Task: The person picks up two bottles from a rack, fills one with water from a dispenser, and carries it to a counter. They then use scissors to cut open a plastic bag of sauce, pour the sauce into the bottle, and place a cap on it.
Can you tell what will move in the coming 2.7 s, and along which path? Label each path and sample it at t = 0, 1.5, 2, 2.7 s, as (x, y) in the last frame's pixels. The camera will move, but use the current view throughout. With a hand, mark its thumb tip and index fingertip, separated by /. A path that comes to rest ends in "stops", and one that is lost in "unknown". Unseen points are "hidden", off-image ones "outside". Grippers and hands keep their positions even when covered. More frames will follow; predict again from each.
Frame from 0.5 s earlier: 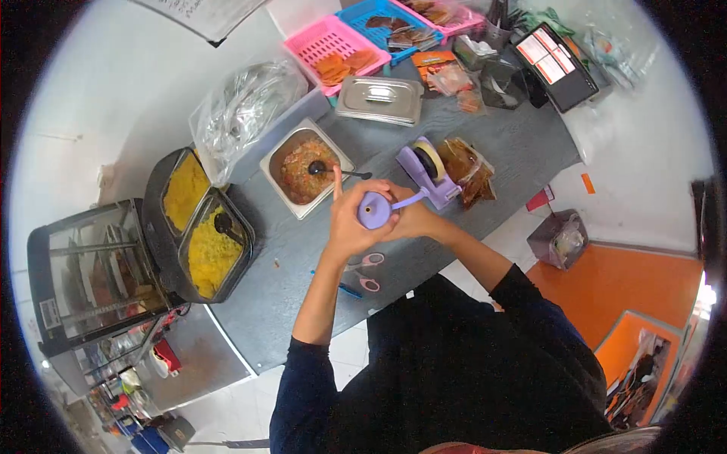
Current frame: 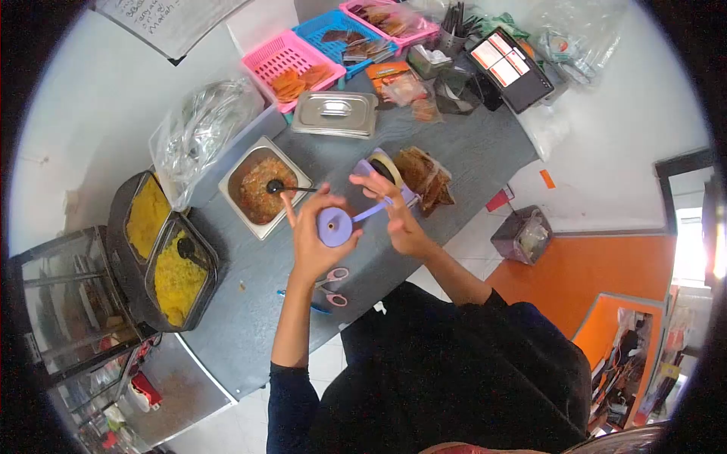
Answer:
left hand: (362, 232)/(335, 198) (357, 243)/(319, 217) stops
right hand: (368, 237)/(360, 184) (336, 259)/(340, 205) (362, 228)/(366, 202) (354, 237)/(326, 227)

